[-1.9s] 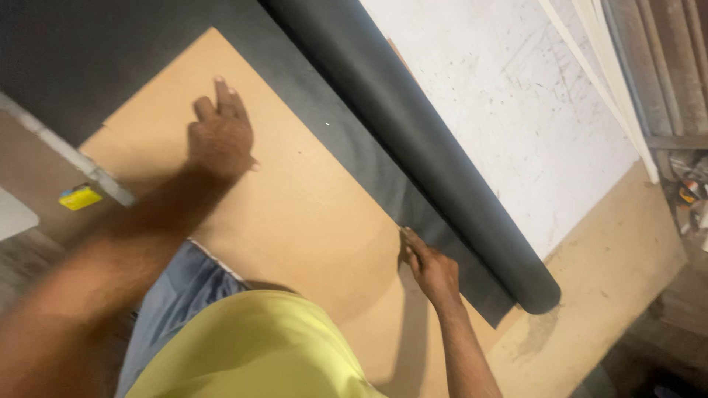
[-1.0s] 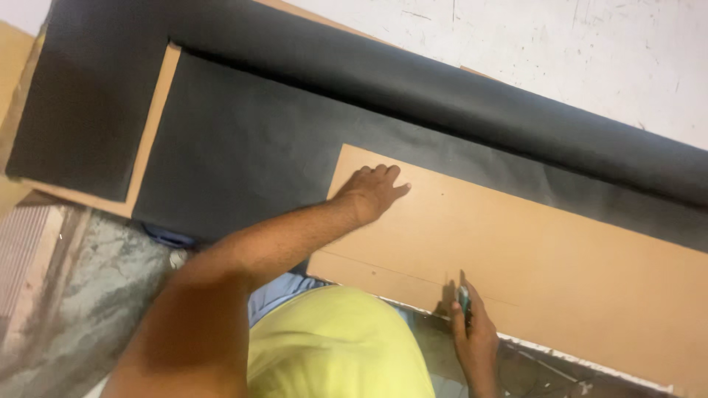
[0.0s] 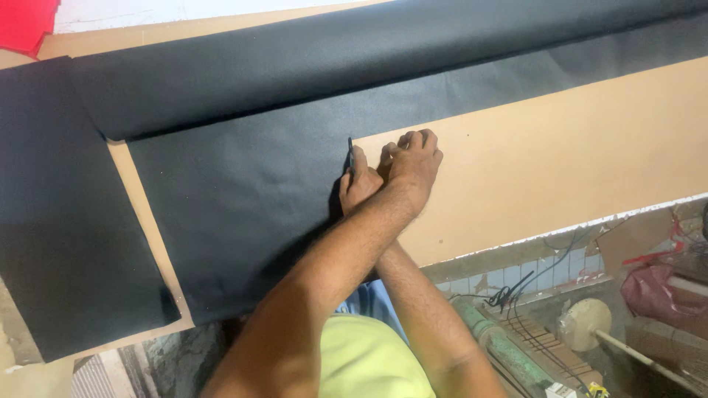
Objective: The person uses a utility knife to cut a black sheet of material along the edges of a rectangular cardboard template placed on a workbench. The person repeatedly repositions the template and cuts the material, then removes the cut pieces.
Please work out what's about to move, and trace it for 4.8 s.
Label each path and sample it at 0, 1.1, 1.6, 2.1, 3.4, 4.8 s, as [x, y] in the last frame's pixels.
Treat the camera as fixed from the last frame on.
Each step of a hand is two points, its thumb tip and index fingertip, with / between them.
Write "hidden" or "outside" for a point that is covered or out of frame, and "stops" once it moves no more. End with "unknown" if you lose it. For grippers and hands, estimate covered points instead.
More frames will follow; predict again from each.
teal and red utility knife: [351, 161] [388, 279] [394, 278] [558, 217] [689, 162] [689, 162]
black rectangular cut piece: hidden hidden hidden hidden [707, 218] [258, 267]
left hand: [408, 189]/[423, 151] [411, 185]/[436, 147] [408, 178]/[436, 144] [384, 205]/[371, 168] [394, 244]/[372, 215] [197, 312]/[191, 278]
right hand: [348, 173]/[357, 147] [383, 284]/[390, 254] [393, 290]/[393, 262] [543, 221]/[573, 203] [704, 197]/outside [86, 371]/[96, 276]

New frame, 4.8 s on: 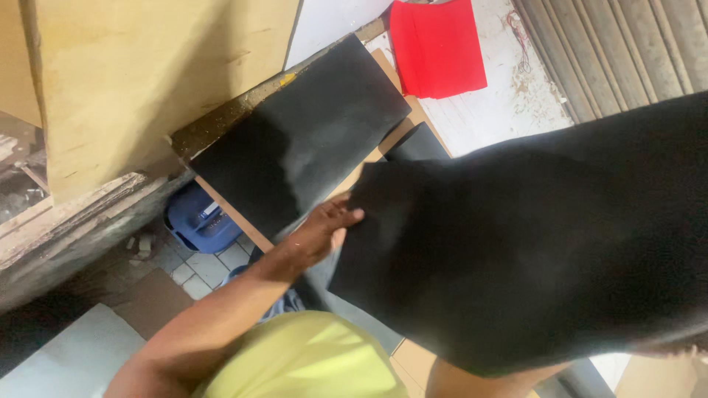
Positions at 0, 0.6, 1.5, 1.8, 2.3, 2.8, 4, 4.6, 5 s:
roll of black sheet material: [420, 147] [420, 147] [420, 147] [420, 147] [420, 147] [420, 147] [420, 147] [576, 347] [583, 353]
black rectangular cut piece: [520, 249] [314, 139] [307, 135] [323, 125] [381, 133] hidden hidden hidden hidden
left hand: [358, 214]/[367, 197] [240, 194]/[235, 198] [235, 194]/[226, 196] [239, 186]/[204, 177] [380, 263]/[381, 238] [471, 350]/[471, 318] [524, 314]/[500, 303] [504, 288]/[491, 288] [477, 241]/[462, 236]
right hand: [581, 221]/[585, 206] [416, 97]/[434, 84] [400, 95]/[420, 71] [394, 239]/[404, 226] outside outside outside outside outside

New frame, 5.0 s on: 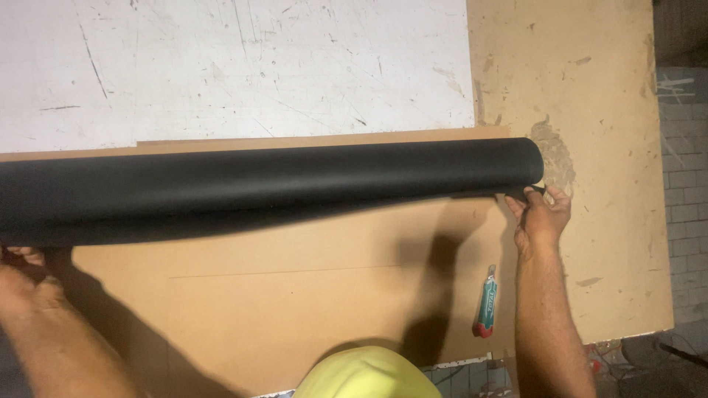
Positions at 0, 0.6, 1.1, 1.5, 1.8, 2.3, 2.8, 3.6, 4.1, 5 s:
teal and red utility knife: [486, 303] [486, 303] [509, 280] [530, 258] [470, 267] [472, 284] outside [475, 226] [475, 252] [482, 254]
rectangular cardboard template: [304, 238] [304, 238] [304, 238] [304, 238] [328, 321] [343, 321] [584, 384] [390, 214] [387, 212] [396, 214]
roll of black sheet material: [277, 182] [262, 110] [250, 84] [305, 58] stops
left hand: [3, 246]/[17, 243] [40, 361]/[48, 368] outside [173, 385]/[139, 390] [199, 374]/[179, 359] [251, 366]/[234, 346] [479, 397]/[479, 355] [319, 293]/[289, 273] [313, 294]/[294, 272] [318, 288]/[304, 268]
right hand: [531, 191]/[551, 185] [521, 305]/[545, 297] [542, 284]/[570, 284] [529, 287]/[536, 288] [461, 303]/[474, 293] [470, 320]/[475, 316] outside [527, 253]/[535, 233] [527, 263]/[529, 254] [525, 262]/[528, 255]

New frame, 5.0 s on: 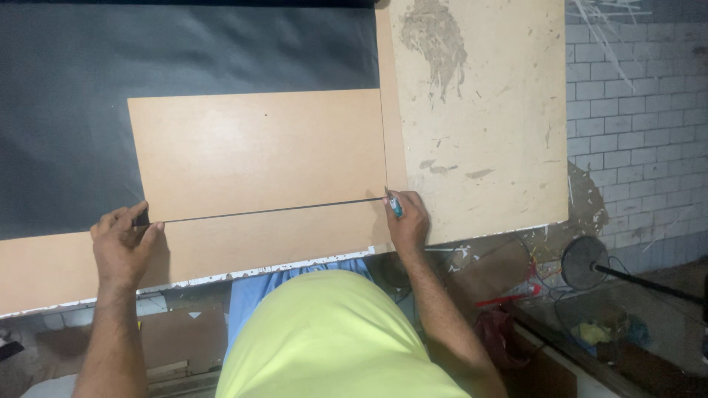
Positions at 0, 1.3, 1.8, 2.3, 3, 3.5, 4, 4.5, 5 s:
teal and red utility knife: [394, 205] [370, 209] [374, 202] [384, 200] [387, 204] [393, 200] [395, 200] [396, 200] [438, 177]
rectangular cardboard template: [262, 153] [253, 153] [253, 149] [255, 148] [265, 155] [265, 158] [270, 158] [275, 154] [247, 156]
left hand: [161, 227]/[145, 206] [144, 226]/[130, 206] [150, 223]/[131, 206] [163, 222]/[143, 205] [170, 233]/[150, 219] [173, 238]/[151, 226] [178, 235]/[157, 222] [183, 230]/[163, 218] [194, 202]/[155, 192]
right hand: [386, 200]/[390, 193] [364, 202]/[367, 195] [370, 195]/[372, 187] [380, 194]/[383, 185] [389, 203]/[390, 191] [390, 196]/[393, 188] [394, 198]/[395, 187] [395, 197]/[397, 187] [427, 160]/[434, 150]

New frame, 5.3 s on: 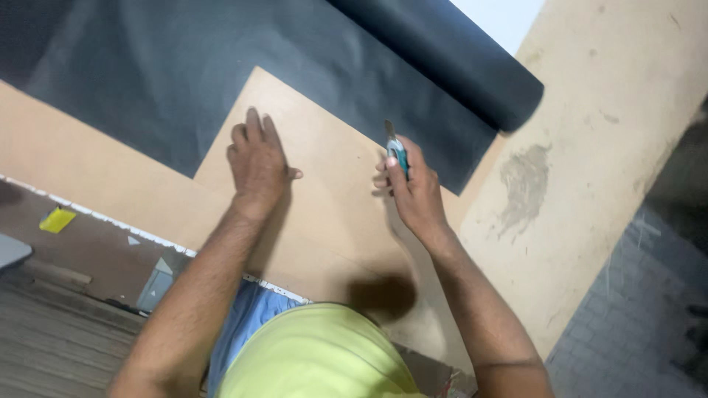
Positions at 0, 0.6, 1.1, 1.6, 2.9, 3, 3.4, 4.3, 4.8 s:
teal and red utility knife: [397, 155] [300, 83] [308, 89] [415, 155] [479, 277] [464, 295] [378, 297] [149, 60] [153, 49]
left hand: [303, 174]/[262, 113] [286, 175]/[278, 118] [284, 173]/[282, 115] [302, 170]/[271, 103] [297, 174]/[295, 116] [292, 176]/[296, 120] [243, 164]/[273, 120] [176, 114]/[232, 83] [167, 99]/[222, 94]
right hand: [392, 160]/[396, 137] [299, 90]/[289, 69] [309, 96]/[297, 76] [413, 155]/[396, 140] [469, 286]/[488, 269] [452, 300]/[476, 284] [370, 305]/[386, 288] [120, 61]/[154, 46] [133, 51]/[164, 33]

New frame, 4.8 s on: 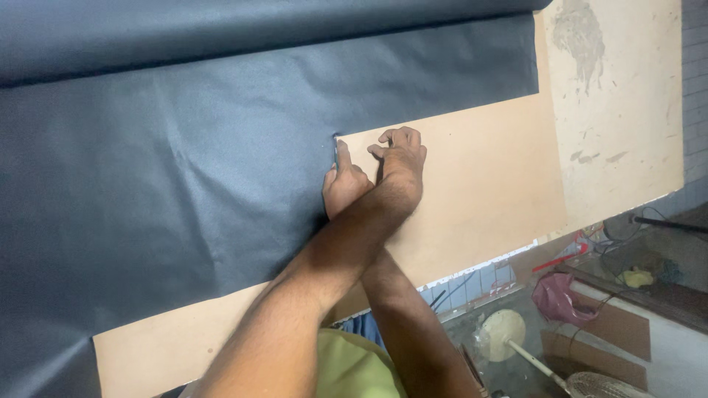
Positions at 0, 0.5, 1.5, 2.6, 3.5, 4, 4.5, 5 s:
teal and red utility knife: [334, 158] [340, 180] [379, 281] [395, 283] [395, 283] [395, 283] [395, 283] hidden
rectangular cardboard template: [442, 175] [442, 175] [442, 175] [452, 172] [427, 275] stops
black rectangular cut piece: hidden hidden hidden [499, 212] [597, 268] [413, 384] [131, 280] outside
left hand: [371, 189]/[398, 160] [371, 174]/[396, 152] [363, 211]/[363, 184] [366, 254]/[357, 215] [351, 266]/[345, 224] [283, 244]/[316, 221] outside outside
right hand: [333, 170]/[344, 143] [335, 190]/[345, 165] [381, 291]/[371, 272] [572, 184]/[558, 183] [625, 269]/[616, 267] outside [476, 390]/[457, 366] [90, 207]/[91, 193]

